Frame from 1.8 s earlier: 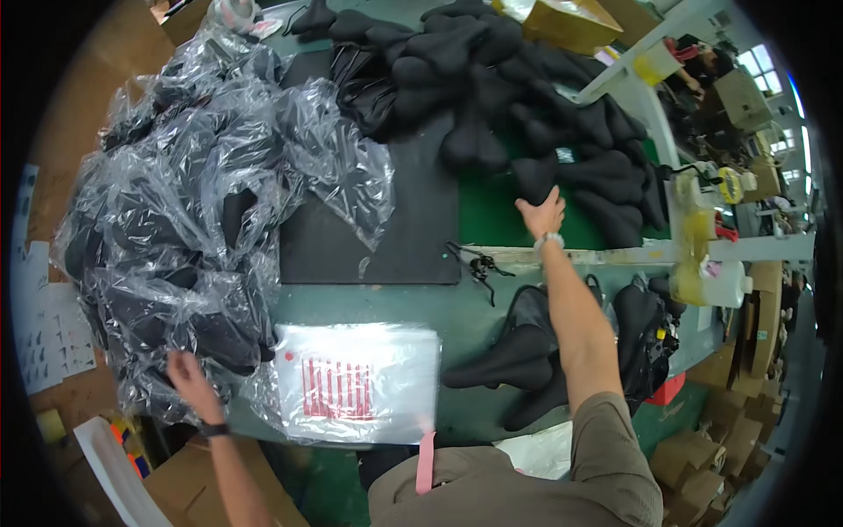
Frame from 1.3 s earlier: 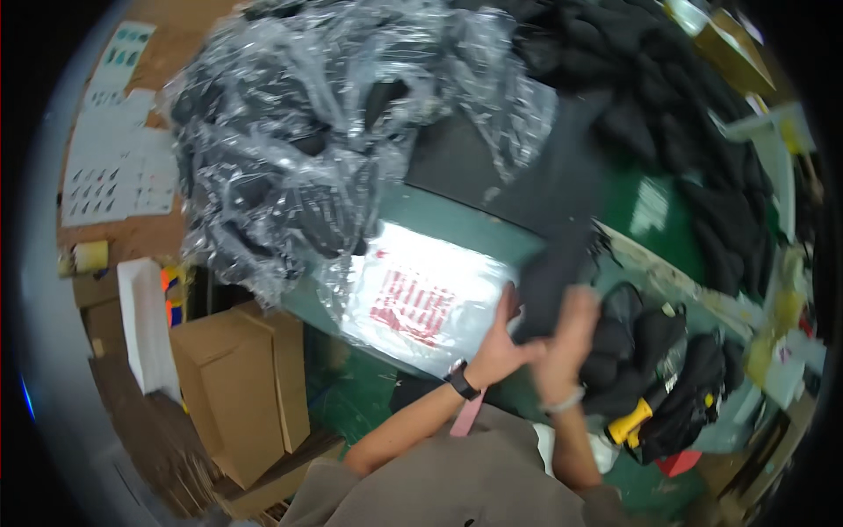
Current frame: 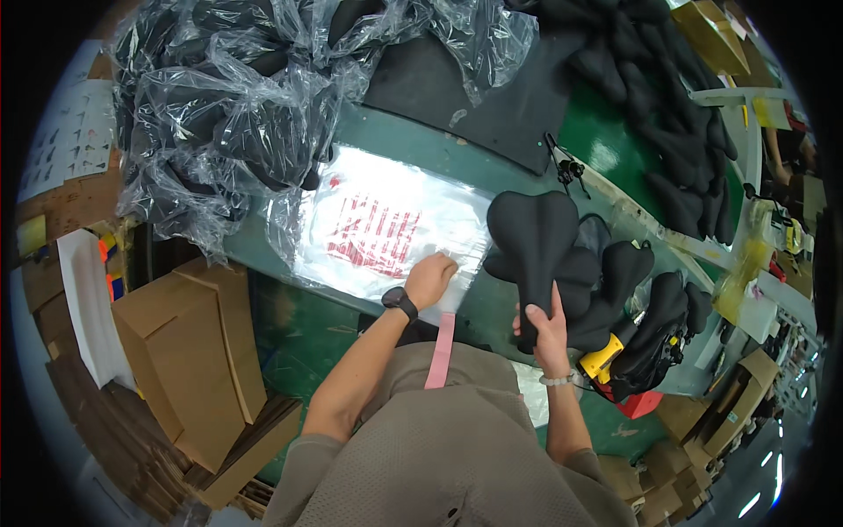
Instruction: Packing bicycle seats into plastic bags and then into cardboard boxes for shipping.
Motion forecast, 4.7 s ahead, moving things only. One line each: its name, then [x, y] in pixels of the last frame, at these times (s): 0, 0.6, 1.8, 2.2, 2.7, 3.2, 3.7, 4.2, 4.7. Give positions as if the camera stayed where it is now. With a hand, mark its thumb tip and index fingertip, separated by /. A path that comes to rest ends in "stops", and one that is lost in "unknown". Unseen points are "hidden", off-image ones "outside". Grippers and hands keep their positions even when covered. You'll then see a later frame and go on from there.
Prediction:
black bicycle seat: [532, 250] [533, 259] [530, 238] [452, 237] [430, 179] [238, 107] hidden hidden hidden
black bicycle seat: [677, 146] [677, 146] [677, 146] [677, 146] [677, 146] [677, 146] [655, 129] [589, 204] [508, 259]
clear plastic bag with red print: [389, 235] [393, 228] [396, 230] [393, 229] [452, 197] [235, 114] hidden hidden hidden
left hand: [454, 269]/[453, 271] [447, 292]/[451, 247] [451, 246]/[449, 246] [491, 292]/[495, 278] [404, 245]/[409, 239] [290, 137]/[289, 125] [427, 281]/[422, 273] [532, 225]/[517, 149] [462, 252]/[424, 231]
right hand: [529, 306]/[548, 277] [529, 309]/[547, 285] [514, 312]/[544, 282] [480, 314]/[480, 278] [435, 270]/[442, 245] [530, 209]/[534, 201] [612, 122]/[609, 132] [514, 303]/[539, 269] [519, 338]/[530, 289]

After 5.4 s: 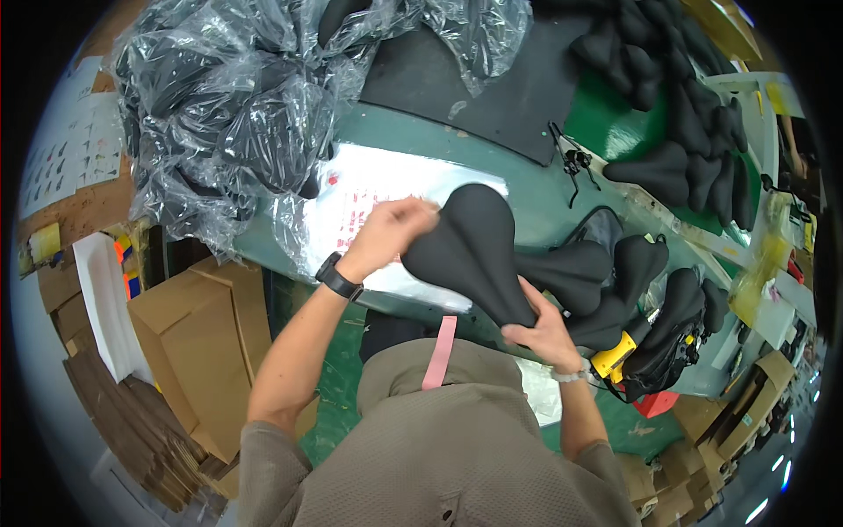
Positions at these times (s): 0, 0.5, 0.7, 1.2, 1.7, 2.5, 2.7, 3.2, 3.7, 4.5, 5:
black bicycle seat: [472, 248] [483, 188] [475, 177] [474, 177] [473, 178] [479, 185] [482, 188] [516, 220] [490, 235] [413, 205] [237, 246]
clear plastic bag with red print: [382, 217] [382, 217] [382, 217] [382, 217] [382, 217] [382, 217] [382, 217] [394, 225] [394, 225] [405, 229] [242, 244]
black metal seat rail with clamp: [574, 161] [574, 161] [574, 162] [487, 178] [488, 184] [530, 149] [540, 147] stops
left hand: [434, 213]/[433, 208] [483, 211]/[481, 211] [466, 209]/[487, 211] [474, 219]/[500, 223] [470, 217]/[497, 220] [467, 214]/[498, 227] [470, 236]/[474, 236] [461, 249]/[456, 250] [438, 242]/[441, 246] [452, 376]/[455, 363] [242, 244]/[253, 237]
right hand: [503, 331]/[510, 276] [574, 183]/[607, 160] [569, 195]/[597, 165] [499, 213]/[511, 164] [496, 224]/[507, 183] [524, 188]/[545, 149] [495, 224]/[510, 223] [524, 260]/[524, 247] [495, 303]/[530, 262] [473, 259]/[462, 245] [403, 250]/[410, 226]

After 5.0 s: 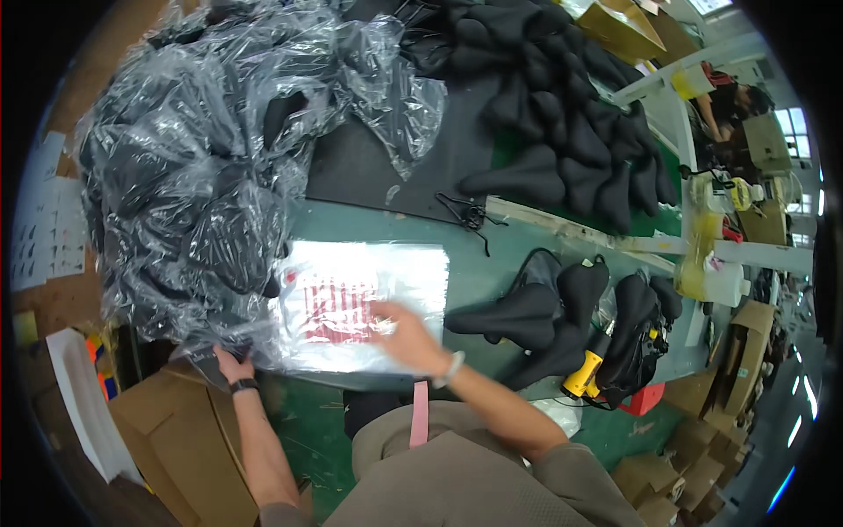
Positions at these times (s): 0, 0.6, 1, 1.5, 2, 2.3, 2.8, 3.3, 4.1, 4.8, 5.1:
black bicycle seat: [523, 178] [524, 176] [461, 277] [432, 333] [426, 337] [431, 334] [430, 339] [435, 338] [443, 335] [439, 338] [436, 341]
left hand: [215, 343]/[223, 335] [301, 345]/[286, 334] [446, 289]/[413, 227] [418, 300]/[390, 267] [405, 295]/[383, 271] [407, 306]/[387, 270] [402, 306]/[386, 272] [406, 302]/[395, 273] [410, 304]/[398, 287] stops
right hand: [370, 331]/[371, 308] [489, 185]/[492, 198] [452, 343]/[471, 291] [448, 380]/[460, 320] [447, 381]/[458, 324] [448, 382]/[461, 322] [447, 384]/[461, 324] [448, 384]/[464, 325] stops

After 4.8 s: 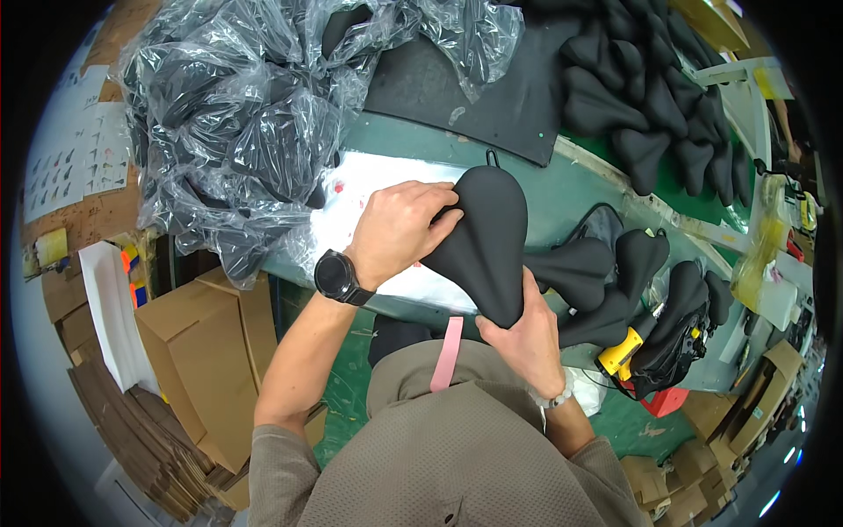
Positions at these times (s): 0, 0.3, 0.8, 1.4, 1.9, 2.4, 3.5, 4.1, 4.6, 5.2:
black bicycle seat: [483, 240] [480, 242] [472, 243] [478, 240] [481, 240] [480, 249] [517, 246] [513, 237] [467, 271] [440, 267]
clear plastic bag with red print: [358, 221] [358, 221] [358, 221] [358, 221] [358, 221] [358, 221] [358, 221] [401, 229] [399, 230] [409, 242]
left hand: [457, 223]/[447, 201] [456, 219]/[446, 202] [452, 238]/[430, 188] [457, 241]/[439, 193] [457, 227]/[441, 192] [457, 237]/[443, 203] [465, 262]/[453, 257] [445, 259]/[449, 262] [414, 244]/[417, 248] [401, 241]/[409, 254]
right hand: [487, 318]/[519, 263] [487, 320]/[517, 264] [483, 324]/[510, 264] [489, 320]/[517, 260] [488, 323]/[519, 262] [487, 328]/[516, 269] [537, 297]/[523, 280] [508, 313]/[546, 267] [491, 328]/[504, 282] [465, 324]/[476, 279]

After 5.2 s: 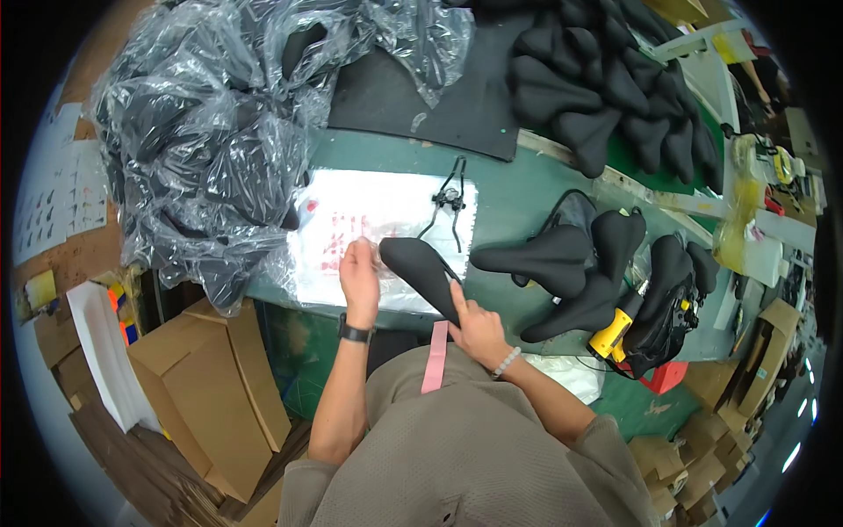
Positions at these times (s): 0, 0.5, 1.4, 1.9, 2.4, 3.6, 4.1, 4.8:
black bicycle seat: [420, 271] [420, 212] [323, 276] [376, 236] [182, 227] hidden hidden hidden
black bicycle seat: [589, 138] [589, 138] [589, 138] [589, 138] [586, 136] [532, 186] [465, 273] [528, 208]
clear plastic bag with red print: [375, 244] [447, 250] [342, 285] [347, 267] [188, 240] hidden hidden hidden
black metal seat rail with clamp: [449, 200] [465, 200] [481, 200] [543, 218] stops
left hand: [378, 249]/[387, 261] [411, 358]/[412, 362] [330, 302]/[345, 289] [400, 288]/[395, 273] [194, 244]/[196, 240] [506, 228]/[481, 202] [430, 282]/[405, 246] [454, 261]/[443, 261]
right hand: [451, 325]/[457, 279] [432, 278]/[431, 251] [480, 175]/[483, 184] [478, 238]/[482, 231] [591, 138]/[615, 142] [555, 173]/[569, 176] [517, 308]/[517, 274] [536, 273]/[539, 268]

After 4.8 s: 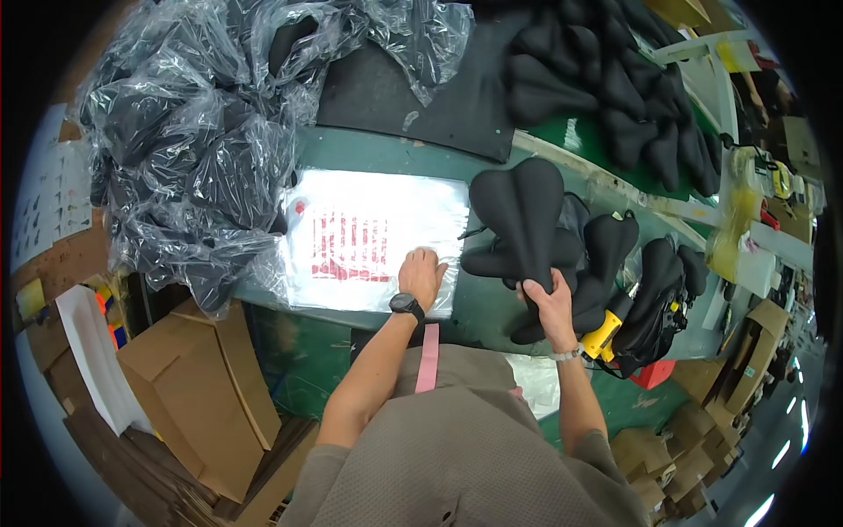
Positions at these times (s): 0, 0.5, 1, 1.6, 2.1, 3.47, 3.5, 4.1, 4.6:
black bicycle seat: [522, 215] [499, 154] [491, 230] [416, 267] [261, 358] [202, 448] [206, 445] [231, 431] [216, 434]
clear plastic bag with red print: [373, 244] [374, 241] [372, 243] [356, 279] [288, 340] [214, 447] [218, 444] [233, 432] [221, 432]
black bicycle seat in clear bag: hidden hidden hidden hidden hidden [164, 280] [149, 300] [238, 416] [234, 417]
left hand: [444, 263]/[433, 263] [432, 260]/[430, 259] [420, 253]/[423, 260] [460, 328]/[462, 318] [307, 366]/[318, 346] [222, 443]/[230, 450] [228, 440]/[234, 447] [249, 421]/[255, 428] [223, 433]/[226, 437]
right hand: [527, 278]/[531, 272] [502, 214]/[505, 209] [493, 305]/[516, 279] [480, 304]/[476, 286] [338, 387]/[338, 347] [177, 317]/[165, 280] [164, 339]/[150, 301] [233, 423]/[234, 423] [161, 375]/[154, 369]

